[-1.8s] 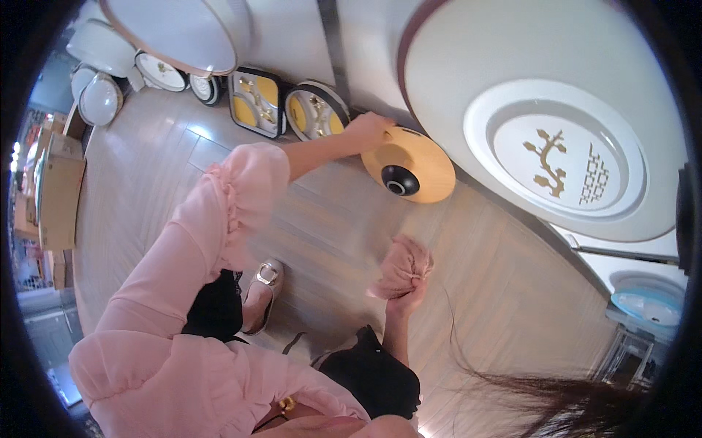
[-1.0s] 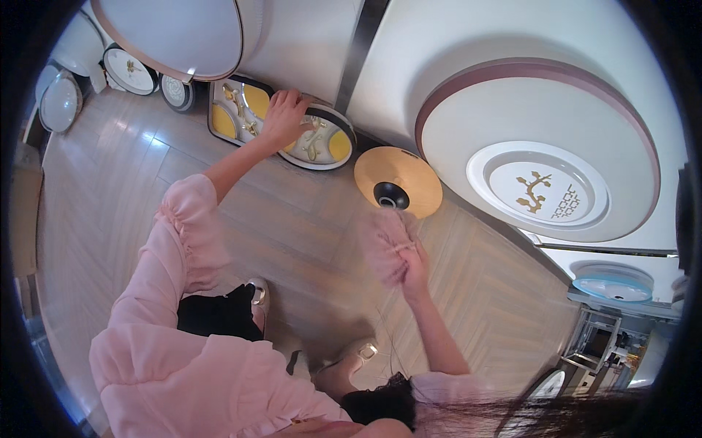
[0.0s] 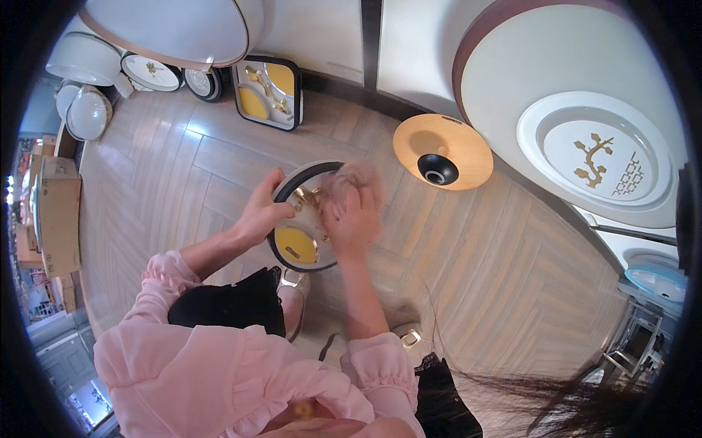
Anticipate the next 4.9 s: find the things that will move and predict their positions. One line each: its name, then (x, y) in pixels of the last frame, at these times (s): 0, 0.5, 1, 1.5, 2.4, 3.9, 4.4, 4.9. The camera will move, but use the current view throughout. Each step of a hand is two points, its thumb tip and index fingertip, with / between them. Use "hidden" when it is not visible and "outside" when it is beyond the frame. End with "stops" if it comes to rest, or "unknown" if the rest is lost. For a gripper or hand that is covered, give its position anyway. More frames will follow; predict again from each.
pink cleaning cloth: (353, 186) (369, 190) (356, 192) (387, 207) (350, 194) (356, 180) (313, 193) (326, 191)
round black-rimmed lamp with yellow patches and gold fish: (316, 216) (322, 210) (323, 210) (325, 205) (322, 188) (311, 173) (310, 162) (307, 161)
left hand: (293, 208)/(289, 193) (290, 208)/(287, 191) (296, 212)/(292, 195) (289, 207)/(283, 190) (278, 198)/(273, 176) (282, 168)/(266, 165) (278, 165)/(264, 162) (276, 166)/(258, 157)
right hand: (333, 201)/(347, 188) (349, 196)/(374, 177) (341, 197)/(357, 180) (379, 203)/(396, 188) (345, 206)/(357, 175) (343, 206)/(349, 177) (288, 223)/(296, 196) (324, 223)/(326, 204)

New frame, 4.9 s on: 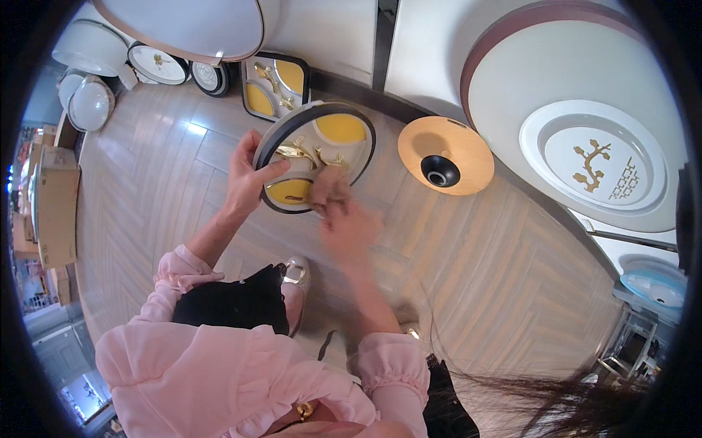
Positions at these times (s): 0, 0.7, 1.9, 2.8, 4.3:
pink cleaning cloth: (330, 188) (330, 185) (362, 208) (358, 193) (343, 232)
round black-rimmed lamp with yellow patches and gold fish: (314, 158) (308, 198) (304, 134) (325, 192) (355, 108)
left hand: (285, 161)/(266, 152) (285, 211)/(298, 183) (247, 158)/(241, 132) (306, 182)/(307, 152) (338, 91)/(330, 88)
right hand: (327, 220)/(330, 201) (330, 200)/(339, 165) (369, 224)/(358, 203) (348, 211)/(368, 189) (334, 228)/(340, 225)

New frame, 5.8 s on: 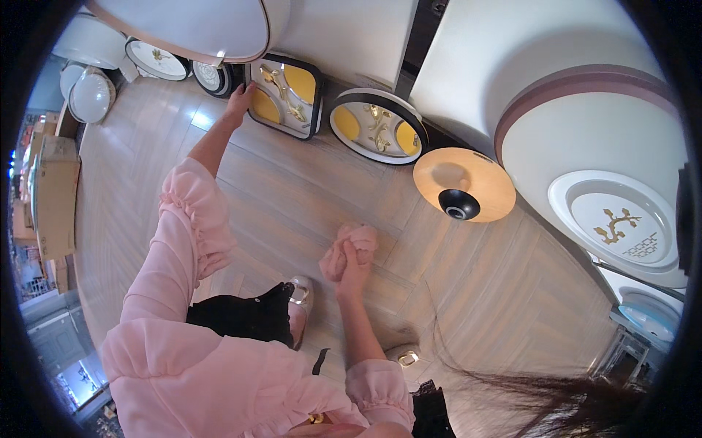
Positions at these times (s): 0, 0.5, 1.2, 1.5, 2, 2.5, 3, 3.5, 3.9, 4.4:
pink cleaning cloth: (350, 249) (351, 247) (348, 211) (356, 215) (321, 232) (307, 220) (343, 219) (341, 226) (329, 222) (360, 207)
square black-rimmed lamp with yellow patches and gold fish: (284, 96) (262, 134) (303, 222) (308, 237) (309, 204) (313, 201) (311, 190) (315, 195) (325, 205) (304, 227)
left hand: (257, 82)/(250, 84) (228, 129)/(229, 133) (265, 209)/(254, 210) (279, 219)/(266, 219) (273, 192)/(261, 195) (276, 183)/(266, 192) (272, 172)/(261, 180) (275, 178)/(263, 183) (280, 188)/(267, 190) (282, 217)/(274, 206)
right hand: (349, 244)/(356, 238) (349, 243)/(361, 235) (328, 227)/(345, 209) (335, 229)/(350, 209) (302, 251)/(312, 232) (284, 249)/(284, 231) (325, 251)/(329, 235) (320, 256)/(326, 235) (301, 255)/(309, 231) (343, 247)/(348, 224)

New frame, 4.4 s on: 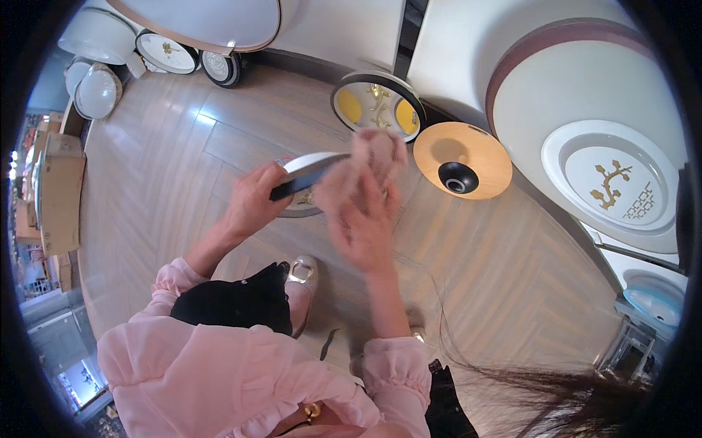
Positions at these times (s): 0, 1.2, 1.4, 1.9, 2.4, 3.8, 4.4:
pink cleaning cloth: (362, 172) (368, 212) (358, 210) (355, 196) (325, 223) (345, 234) (345, 228)
square black-rimmed lamp with yellow patches and gold fish: (309, 184) (325, 169) (299, 182) (283, 165) (273, 114) (292, 83) (282, 94)
left hand: (287, 188)/(280, 176) (256, 168)/(243, 143) (262, 160)/(268, 156) (238, 159)/(258, 156) (238, 129)/(255, 126) (259, 108)/(259, 117) (272, 110)/(269, 115)
right hand: (346, 213)/(351, 187) (359, 208)/(376, 191) (349, 214)/(363, 187) (335, 203)/(373, 198) (314, 232)/(335, 217) (334, 244)/(357, 234) (335, 239)/(361, 226)

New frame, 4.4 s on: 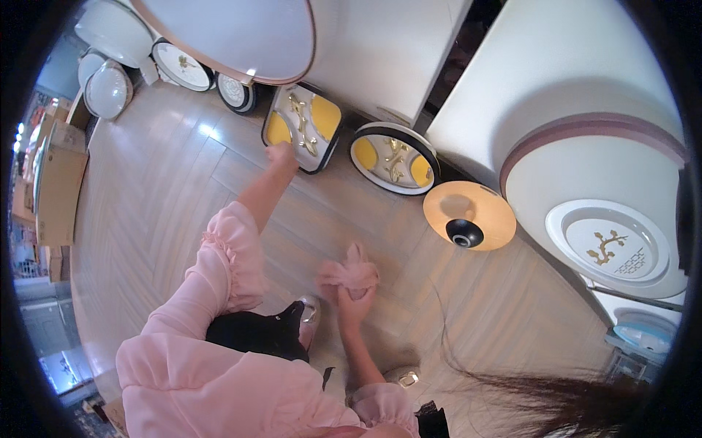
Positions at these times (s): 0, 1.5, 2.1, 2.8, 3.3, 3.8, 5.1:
pink cleaning cloth: (350, 273) (392, 316) (414, 437) hidden hidden hidden hidden
left hand: (282, 143)/(279, 147) (487, 354)/(488, 316) outside/(393, 406) unknown
right hand: (340, 283)/(366, 271) (425, 318)/(416, 292) (423, 431)/(391, 399) unknown

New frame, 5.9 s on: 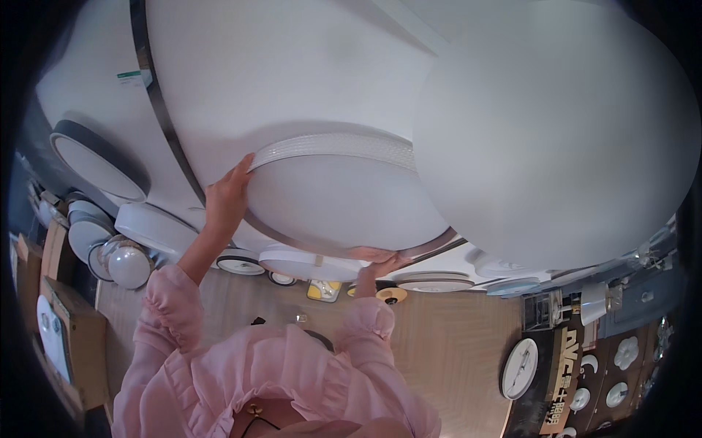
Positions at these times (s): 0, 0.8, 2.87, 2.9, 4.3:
pink cleaning cloth: (376, 256) (263, 210) (338, 257) (326, 256) (286, 272)
left hand: (247, 178)/(251, 156) (256, 174)/(257, 156) (259, 168)/(270, 156) (260, 168)/(272, 156) (256, 302)/(254, 287)
right hand: (393, 248)/(403, 248) (254, 190)/(239, 184) (342, 222)/(355, 219) (329, 219)/(344, 215) (262, 275)/(261, 251)

